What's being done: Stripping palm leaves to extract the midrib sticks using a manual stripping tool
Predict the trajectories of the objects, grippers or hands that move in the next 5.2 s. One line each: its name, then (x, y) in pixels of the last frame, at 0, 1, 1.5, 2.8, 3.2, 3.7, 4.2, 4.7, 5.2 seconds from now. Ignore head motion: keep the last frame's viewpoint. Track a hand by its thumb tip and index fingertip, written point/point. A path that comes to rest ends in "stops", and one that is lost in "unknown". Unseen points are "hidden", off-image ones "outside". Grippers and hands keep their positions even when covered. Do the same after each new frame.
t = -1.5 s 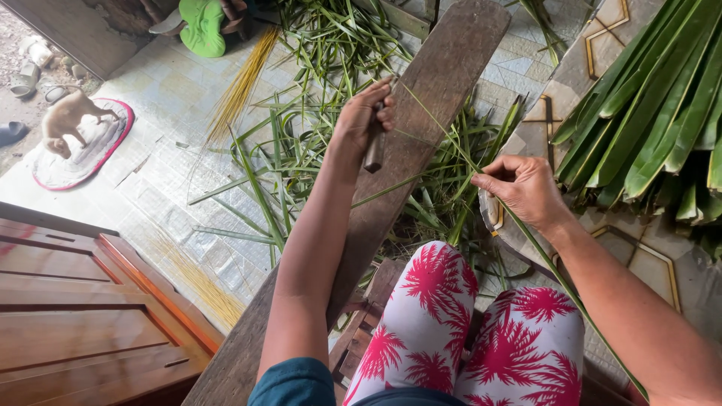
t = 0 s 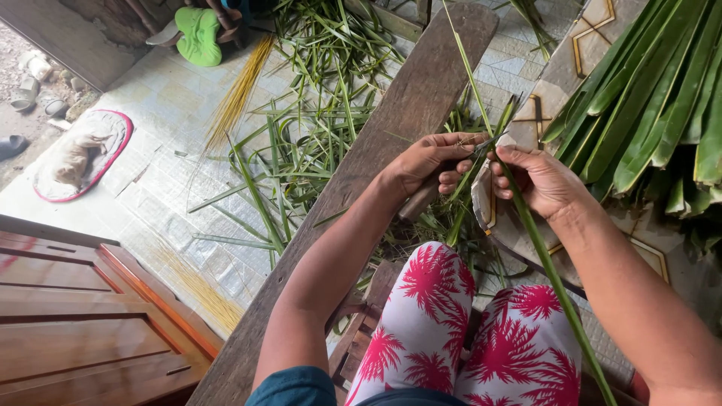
small knife with wooden handle: (442, 180) (412, 155) (367, 126) (371, 137) (358, 134) (428, 165) (372, 124) (456, 181) (452, 180)
palm leaf with thin midrib: (510, 183) (510, 201) (503, 205) (494, 200) (503, 201) (507, 198) (471, 175) (501, 150) (494, 157)
left hand: (472, 148)/(485, 137) (433, 115)/(437, 107) (364, 87)/(366, 78) (379, 93)/(383, 84) (356, 82)/(361, 88) (453, 129)/(460, 126) (366, 80)/(368, 79) (480, 150)/(487, 138) (475, 146)/(480, 141)
right hand: (497, 151)/(495, 159) (480, 162)/(483, 166) (471, 174)/(476, 179) (466, 181)/(471, 182) (480, 169)/(480, 171) (483, 161)/(481, 164) (466, 197)/(463, 185) (490, 147)/(490, 144) (490, 148)/(486, 150)

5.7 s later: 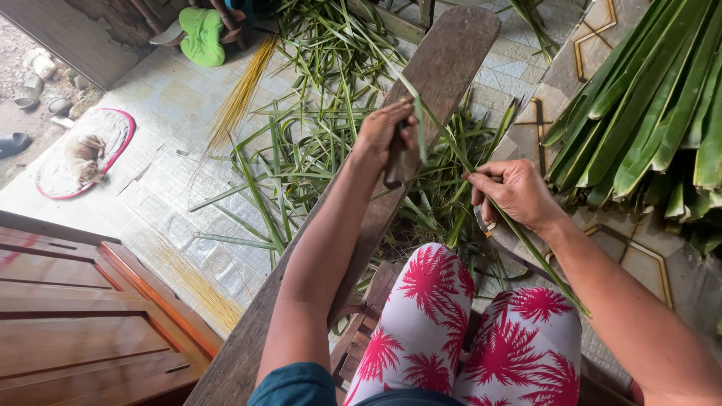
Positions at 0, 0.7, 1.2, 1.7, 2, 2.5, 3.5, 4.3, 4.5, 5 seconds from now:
small knife with wooden handle: (398, 147) (418, 169) (425, 171) (396, 150) (360, 134) (409, 167) (450, 182) (420, 165) (409, 156) (361, 134)
palm leaf with thin midrib: (469, 171) (486, 153) (477, 154) (465, 154) (453, 164) (500, 139) (487, 148) (473, 149) (466, 154) (454, 167)
left hand: (408, 109)/(410, 103) (445, 134)/(453, 129) (455, 139)/(459, 135) (417, 109)/(421, 106) (366, 91)/(370, 85) (437, 119)/(440, 110) (477, 145)/(481, 140) (444, 123)/(448, 119) (431, 114)/(432, 110) (365, 92)/(366, 88)
right hand: (470, 179)/(467, 186) (484, 160)/(479, 159) (478, 167)/(475, 164) (470, 174)/(469, 171) (462, 186)/(461, 181) (495, 144)/(495, 151) (491, 160)/(494, 153) (474, 169)/(481, 166) (467, 175)/(473, 172) (458, 185)/(462, 181)

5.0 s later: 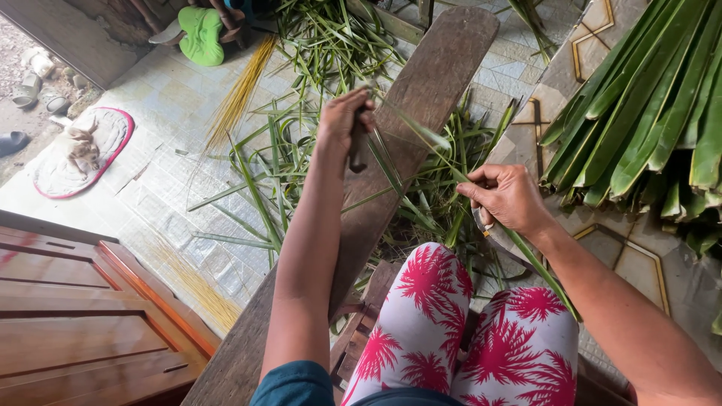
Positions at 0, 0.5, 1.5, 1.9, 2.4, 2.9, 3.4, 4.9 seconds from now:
small knife with wooden handle: (360, 135) (404, 167) (387, 144) (340, 125) (427, 169) (392, 147) (371, 142) (372, 138)
palm leaf with thin midrib: (453, 169) (485, 146) (460, 154) (451, 168) (485, 143) (462, 148) (488, 143) (477, 145)
left hand: (364, 93)/(365, 89) (432, 121)/(436, 112) (404, 103)/(408, 100) (339, 87)/(343, 78) (459, 137)/(465, 130) (413, 107)/(417, 101) (381, 93)/(385, 81) (375, 83)/(384, 96)
right hand: (458, 187)/(462, 183) (482, 159)/(487, 159) (464, 176)/(470, 171) (458, 186)/(461, 182) (483, 152)/(486, 159) (471, 171)/(477, 175) (487, 158)/(489, 158) (477, 162)/(481, 163)

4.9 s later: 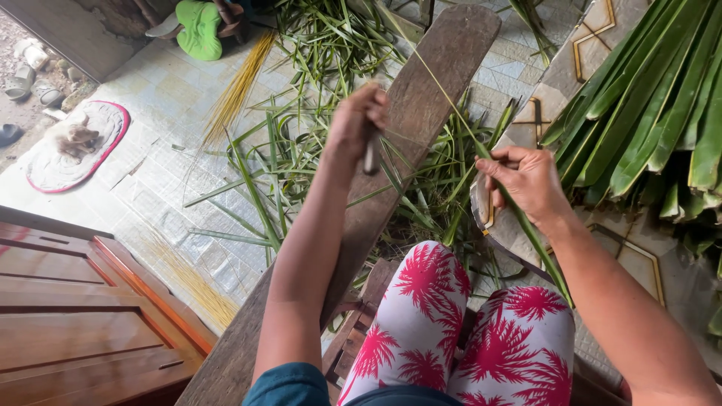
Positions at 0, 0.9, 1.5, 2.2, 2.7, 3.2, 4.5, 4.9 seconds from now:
small knife with wooden handle: (372, 138) (390, 132) (468, 188) (470, 191) (462, 187) (401, 143) (432, 182) (437, 189)
palm leaf with thin midrib: (478, 147) (430, 116) (459, 82) (453, 80) (445, 74) (413, 91) (491, 42) (416, 111)
left hand: (376, 82)/(386, 96) (389, 89)/(390, 83) (492, 157)/(499, 147) (494, 156)/(497, 152) (485, 148)/(486, 148) (410, 99)/(411, 98) (449, 144)/(453, 147) (424, 124)/(444, 150)
right hand: (478, 163)/(482, 165) (470, 174)/(478, 193) (505, 155)/(504, 160) (502, 159)/(503, 161) (491, 158)/(494, 161) (475, 165)/(476, 166) (519, 130)/(512, 138) (473, 164)/(477, 166)

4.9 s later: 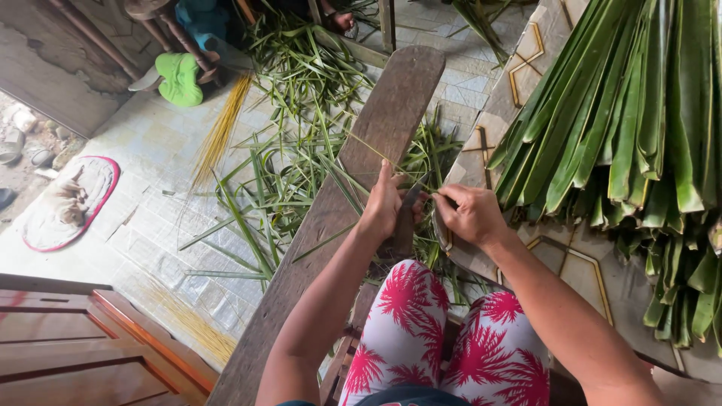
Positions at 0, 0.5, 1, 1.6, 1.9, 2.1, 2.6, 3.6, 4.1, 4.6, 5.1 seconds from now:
small knife with wooden handle: (406, 217) (342, 232) (357, 187) (418, 206) (421, 208) (414, 213) (396, 205) (433, 222) (438, 227) (418, 211) (397, 189)
palm leaf with thin midrib: (375, 151) (409, 85) (416, 92) (403, 93) (389, 113) (393, 114) (400, 138) (415, 130) (400, 147) stops
left hand: (385, 160)/(410, 178) (373, 195)/(361, 187) (366, 161)/(360, 163) (435, 174)/(441, 168) (441, 183)/(446, 176) (439, 186)/(445, 180) (419, 172)/(423, 169) (459, 191)/(464, 184) (462, 196)/(466, 192) (440, 178)/(442, 173) (409, 156)/(412, 151)
right hand: (432, 194)/(436, 195) (464, 169)/(463, 175) (460, 165)/(459, 171) (459, 170)/(459, 175) (450, 179)/(450, 184) (451, 187)/(449, 193) (472, 220)/(472, 224) (482, 198)/(485, 190) (479, 202)/(477, 192) (478, 202)/(475, 195) (475, 204)/(475, 198)

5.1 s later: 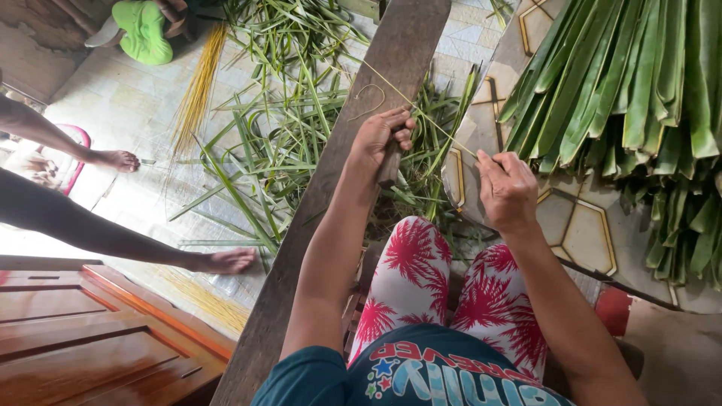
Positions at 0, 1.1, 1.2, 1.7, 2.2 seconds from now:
small knife with wooden handle: (396, 149) (435, 180) (440, 182) (445, 182) (429, 170)
palm leaf with thin midrib: (404, 98) (408, 83) (408, 81) (409, 86) (408, 80)
left hand: (408, 114)/(411, 108) (461, 153)/(469, 146) (467, 157)/(474, 150) (470, 156)/(476, 149) (451, 142)/(460, 133)
right hand: (479, 162)/(479, 156) (489, 154)/(493, 149) (489, 154)/(494, 150) (487, 156)/(490, 152) (487, 156)/(490, 146)

